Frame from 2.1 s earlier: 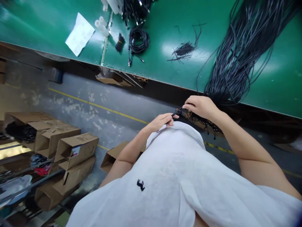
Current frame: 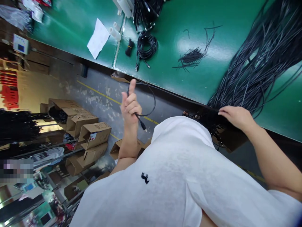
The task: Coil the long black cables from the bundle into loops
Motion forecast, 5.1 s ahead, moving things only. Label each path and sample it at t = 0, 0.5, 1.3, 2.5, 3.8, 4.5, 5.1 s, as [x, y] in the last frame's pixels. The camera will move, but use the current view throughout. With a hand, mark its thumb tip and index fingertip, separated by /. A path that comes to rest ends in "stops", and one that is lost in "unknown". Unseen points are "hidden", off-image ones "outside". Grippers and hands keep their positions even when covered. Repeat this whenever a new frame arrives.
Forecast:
black cable: [144, 93] [180, 103] [166, 107] [158, 100] [137, 107] [160, 109] [148, 107]
left hand: [123, 92]/[132, 82] [179, 104]/[183, 109] [156, 98]/[164, 102] [164, 101]/[166, 107] [122, 97]/[123, 97] [165, 114]/[173, 118] [134, 94]/[141, 88]
right hand: [216, 112]/[217, 113] [191, 99]/[191, 107] [189, 94]/[188, 98] [179, 112]/[179, 115] unknown

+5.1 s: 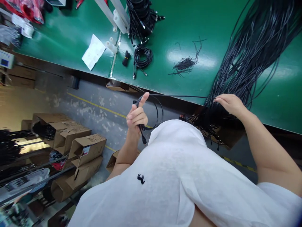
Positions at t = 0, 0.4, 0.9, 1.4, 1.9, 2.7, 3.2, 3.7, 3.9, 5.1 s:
black cable: [150, 111] [136, 107] [168, 119] [149, 108] [146, 111] [168, 116] [175, 118] [173, 119] [174, 119] [179, 111]
left hand: [137, 99]/[143, 93] [137, 98]/[143, 92] [155, 111]/[166, 117] [161, 104]/[166, 103] [127, 99]/[135, 92] [170, 116]/[171, 121] [174, 112]/[169, 113] [167, 118]/[166, 110] [166, 120]/[167, 111] [173, 109]/[174, 105]
right hand: [213, 100]/[213, 103] [201, 122]/[203, 126] [204, 95]/[204, 100] [194, 132]/[191, 131] [213, 103]/[214, 105] [184, 119]/[182, 116] [178, 112]/[181, 115] [174, 116]/[173, 106] [173, 117]/[170, 109] unknown

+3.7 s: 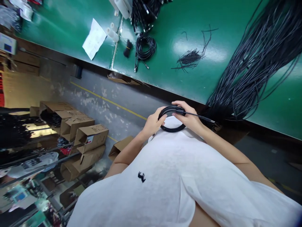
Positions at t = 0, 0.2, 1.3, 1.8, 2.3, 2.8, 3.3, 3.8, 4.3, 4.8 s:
black cable: [172, 117] [173, 118] [178, 110] [151, 112] [144, 95] [151, 89] [173, 87] [166, 88] [166, 100] [158, 104]
black twist tie: hidden hidden hidden hidden hidden [196, 64] [179, 89] [168, 94] [167, 88] [167, 81]
left hand: [165, 116]/[166, 108] [165, 117]/[166, 109] [173, 107]/[174, 103] [144, 114]/[154, 118] [143, 94]/[145, 100] [152, 89]/[156, 95] [173, 83]/[176, 93] [167, 91]/[170, 88] [171, 97]/[171, 101] [170, 96]/[166, 100]

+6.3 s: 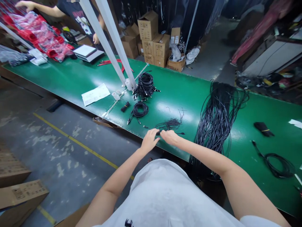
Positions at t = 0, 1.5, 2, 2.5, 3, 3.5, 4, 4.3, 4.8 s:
black cable: [159, 132] [165, 129] [159, 124] [148, 110] [142, 111] stops
black cable: hidden hidden hidden hidden hidden hidden hidden [174, 169] [201, 222]
left hand: [161, 140]/[163, 134] [165, 135]/[167, 130] [163, 132]/[164, 129] [145, 110]/[147, 111] [135, 111]/[135, 109] [144, 132]/[145, 130] [169, 177]/[172, 175] [157, 182]/[160, 179] outside/[188, 206]
right hand: [164, 136]/[163, 136] [170, 132]/[169, 133] [163, 129]/[165, 132] [167, 131]/[168, 135] [165, 145]/[164, 150] [184, 175]/[186, 178] [185, 181]/[183, 175] [171, 174]/[173, 172] [208, 217]/[199, 223]

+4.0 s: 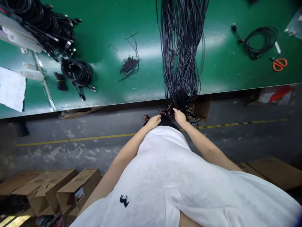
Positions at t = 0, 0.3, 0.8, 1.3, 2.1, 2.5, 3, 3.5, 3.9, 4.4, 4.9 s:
black cable: hidden [164, 111] [183, 135] [179, 120] [154, 131] [155, 118] [142, 98] [138, 119] [130, 129] [136, 132] [132, 132]
left hand: [160, 120]/[162, 117] [153, 128]/[155, 125] [176, 144]/[177, 130] [131, 144]/[130, 146] [142, 141]/[148, 136] [146, 130]/[149, 123] [141, 110]/[143, 105] [118, 125]/[123, 123] [109, 136]/[113, 129] [133, 132]/[140, 132] [112, 136]/[115, 128]
right hand: [174, 115]/[173, 111] [163, 116]/[165, 114] [179, 133]/[177, 139] [287, 66]/[293, 46] [159, 88]/[165, 91] [169, 79]/[170, 83] [152, 75]/[157, 82] [168, 73]/[168, 77] [188, 88]/[189, 91] [145, 135]/[151, 131] [165, 95]/[166, 96]

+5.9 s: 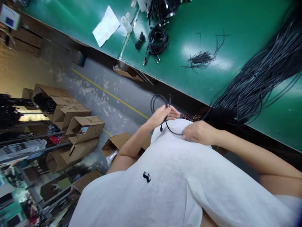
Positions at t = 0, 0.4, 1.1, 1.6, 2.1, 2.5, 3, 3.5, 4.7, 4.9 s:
black cable: [161, 107] [173, 115] [166, 111] [174, 118] [165, 101] [182, 111] [171, 115] [172, 111] [175, 116] [173, 117]
left hand: [167, 107]/[170, 111] [171, 114]/[173, 122] [177, 114]/[179, 116] [174, 122]/[179, 128] [171, 99]/[171, 104] [183, 115]/[184, 120] [163, 108]/[164, 119] [178, 113]/[178, 117] [177, 117]/[179, 121] [170, 111]/[171, 116]
right hand: [184, 133]/[187, 135] [194, 111]/[195, 116] [183, 127]/[187, 129] [199, 109]/[199, 112] [193, 134]/[197, 136] [193, 115]/[195, 118] [217, 101]/[216, 106] [189, 121]/[190, 123] [183, 110]/[184, 110] [185, 114]/[183, 109]

